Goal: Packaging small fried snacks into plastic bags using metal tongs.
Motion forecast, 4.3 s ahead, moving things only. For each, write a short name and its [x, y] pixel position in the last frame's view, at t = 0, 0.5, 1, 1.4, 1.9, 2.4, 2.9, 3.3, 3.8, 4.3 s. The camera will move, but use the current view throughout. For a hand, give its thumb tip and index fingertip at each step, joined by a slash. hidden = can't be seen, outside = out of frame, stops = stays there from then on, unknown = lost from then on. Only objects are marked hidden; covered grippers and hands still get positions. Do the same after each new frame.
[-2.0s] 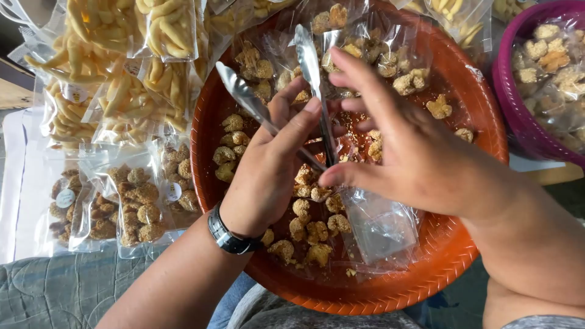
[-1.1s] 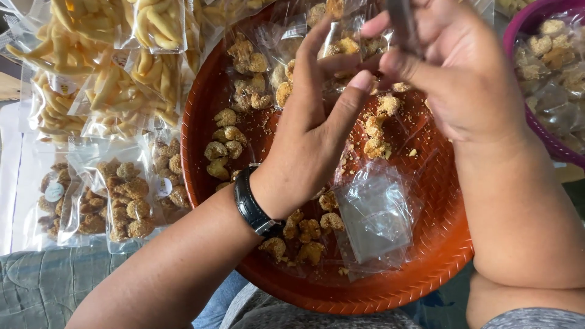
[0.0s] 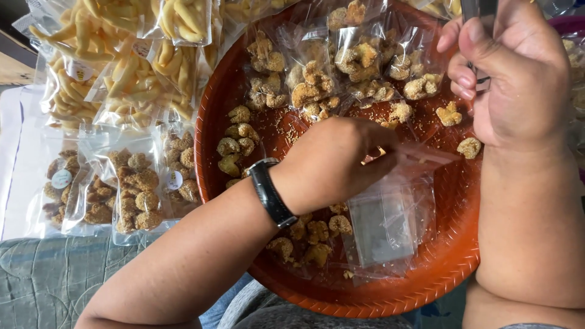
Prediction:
metal tongs: [478, 23] [478, 18] [475, 19] [430, 11] [407, 24] [383, 59] [390, 49] [431, 20] [487, 23] [537, 135]
small clear plastic bag: [416, 163] [318, 76] [326, 80] [326, 80] [337, 71] [354, 77] [350, 76] [339, 37] [341, 29] [344, 45]
left hand: [398, 154]/[398, 162] [322, 63]/[316, 53] [321, 70]/[320, 55] [340, 85]/[316, 98] [344, 90]/[325, 68] [358, 115]/[335, 76] [361, 120]/[351, 75] [334, 81]/[328, 74] [327, 64]/[325, 66] [335, 68]/[320, 79]
right hand: [468, 23]/[472, 17] [461, 27]/outside [474, 31]/outside [430, 41]/[432, 16] [399, 66]/[417, 32] [381, 99]/[390, 60] [380, 82]/[400, 58] [416, 58]/[438, 30] [472, 50]/[503, 21] [527, 149]/[555, 129]

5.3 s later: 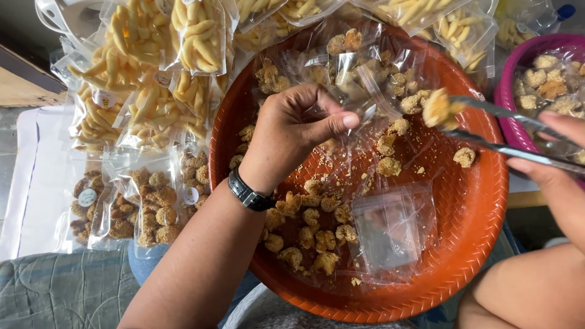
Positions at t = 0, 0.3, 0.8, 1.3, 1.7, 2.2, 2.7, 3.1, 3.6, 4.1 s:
metal tongs: [516, 134] [478, 124] [436, 117] [406, 121] [387, 112] [392, 91] [413, 84] [496, 133] [474, 176] [502, 150]
small clear plastic bag: [358, 108] [368, 121] [353, 123] [351, 132] [345, 115] [352, 97] [352, 84] [343, 71] [339, 74] [337, 77]
star-shaped fried snack: [440, 109] [403, 114] [375, 114] [352, 132] [329, 123] [329, 95] [314, 95] [309, 93] stops
left hand: [356, 125]/[341, 125] [362, 138]/[350, 134] [359, 128]/[360, 118] [350, 121]/[360, 123] [327, 90]/[337, 101] [311, 80]/[337, 74] [307, 76]/[342, 77] [298, 74]/[329, 71] stops
right hand: [520, 157]/[545, 113] [496, 151]/[509, 102] [461, 119]/[469, 97] [432, 120]/[425, 97] [413, 104]/[399, 92] [405, 93]/[406, 73] [411, 106]/[422, 55] [490, 151]/[503, 112] [481, 189]/[475, 164] [496, 167]/[511, 137]

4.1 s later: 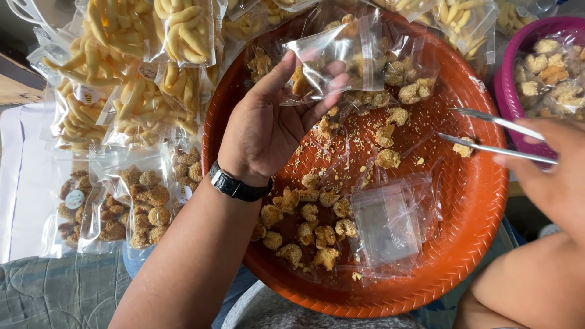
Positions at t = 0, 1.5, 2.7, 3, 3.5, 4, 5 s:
metal tongs: [503, 137] [484, 92] [431, 87] [405, 91] [420, 44] [364, 79] [409, 53]
small clear plastic bag: [335, 62] [332, 69] [340, 83] [337, 87] [324, 66] [332, 85] [318, 74]
star-shaped fried snack: [300, 81] [311, 90] [320, 108] [320, 109] [302, 97] [319, 109] [307, 93]
sesame-coated fried snack: [398, 116] [390, 82] [328, 81] [312, 87] [282, 72] [301, 80] hidden
left hand: [292, 60]/[322, 54] [303, 66]/[331, 50] [306, 68]/[342, 65] [311, 65]/[351, 68] [298, 63]/[313, 60] [318, 78]/[338, 67] [288, 72]/[302, 78]
right hand: [497, 155]/[512, 124] [485, 122]/[502, 63] [429, 106]/[442, 59] [400, 107]/[411, 73] [425, 98]/[435, 51] [372, 123]/[366, 72] [423, 117]/[405, 62]

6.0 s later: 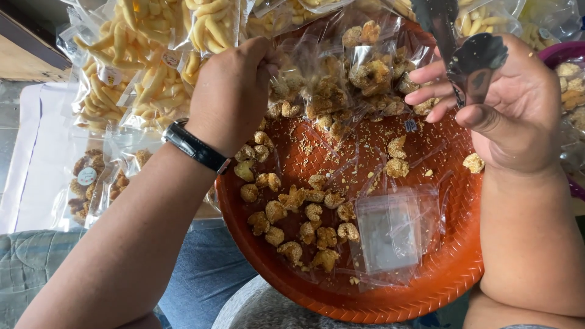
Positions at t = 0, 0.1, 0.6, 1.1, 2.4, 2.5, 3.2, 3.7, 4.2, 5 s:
metal tongs: [462, 55] [460, 55] [463, 56] [474, 58] [484, 49] [489, 47] [443, 51] [400, 94] [376, 106] [439, 77]
small clear plastic bag: [389, 230] [389, 230] [389, 230] [396, 231] [437, 169] [421, 150] [335, 100] [340, 115] [342, 121] [328, 53]
left hand: [265, 58]/[273, 69] [266, 61]/[277, 67] [236, 79]/[270, 19] [383, 230]/[382, 198] [403, 153]/[400, 160] [389, 137]/[388, 133] [347, 91]/[339, 83] [358, 117]/[343, 91] [365, 123]/[346, 91] [314, 66]/[320, 67]
right hand: [456, 116]/[455, 58] [456, 116]/[454, 60] [457, 114]/[457, 61] [462, 108]/[459, 54] [470, 97]/[466, 44] [471, 94]/[466, 38] [437, 86]/[448, 48] [420, 145]/[397, 93] [397, 153]/[374, 99] [441, 122]/[413, 60]

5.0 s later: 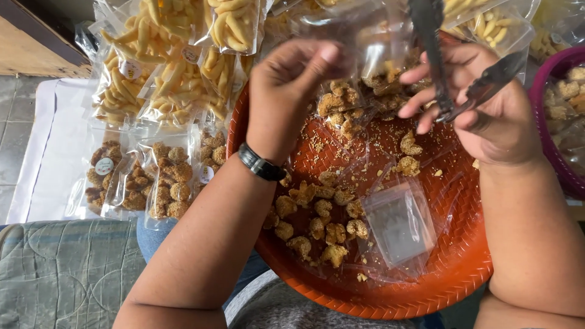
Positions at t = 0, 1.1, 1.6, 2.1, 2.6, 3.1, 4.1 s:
metal tongs: [454, 73] [316, 126] [369, 112] [520, 56] [452, 69] [414, 70] [379, 82]
small clear plastic bag: [352, 44] [242, 26] [284, 20] [339, 50] [358, 70] [351, 77] [241, 34]
crescent sesame fried snack: [276, 134] [276, 134] [308, 120] [441, 39] [359, 65] [327, 78] [221, 23]
left hand: [333, 59]/[338, 61] [230, 31]/[250, 23] [265, 39]/[282, 42] [320, 72]/[323, 79] [342, 93]/[346, 80] [348, 98]/[356, 106] [187, 19]/[231, 1]
right hand: [455, 117]/[429, 57] [319, 144]/[332, 114] [382, 123]/[374, 95] [539, 94]/[554, 54] [461, 94]/[480, 45] [417, 86]/[426, 42] [374, 98]/[378, 57]

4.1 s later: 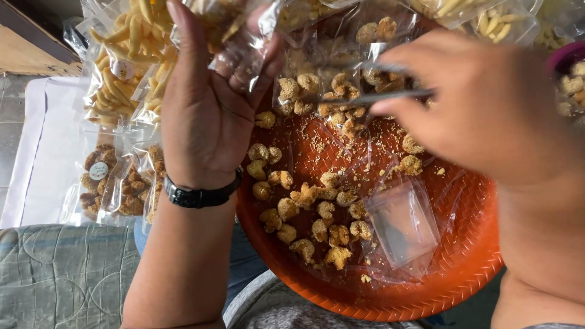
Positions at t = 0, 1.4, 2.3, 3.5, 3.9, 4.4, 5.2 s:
metal tongs: [384, 84] hidden [416, 106] [360, 91] [399, 94] [426, 96] [554, 43]
small clear plastic bag: [239, 37] [333, 73] [360, 114] [340, 100] [363, 115] [389, 120] [443, 69]
crescent sesame fried snack: [218, 23] [319, 68] [330, 121] hidden [356, 132] [370, 129] [441, 83]
crescent sesame fried snack: [259, 152] hidden [344, 118] hidden [374, 127] [413, 105] [465, 76]
left hand: [182, 23]/outside [297, 66]/[342, 65] [329, 85]/[367, 91] [321, 92]/[335, 77] [353, 120]/[358, 95] [404, 132]/[393, 95] [425, 59]/[423, 78]

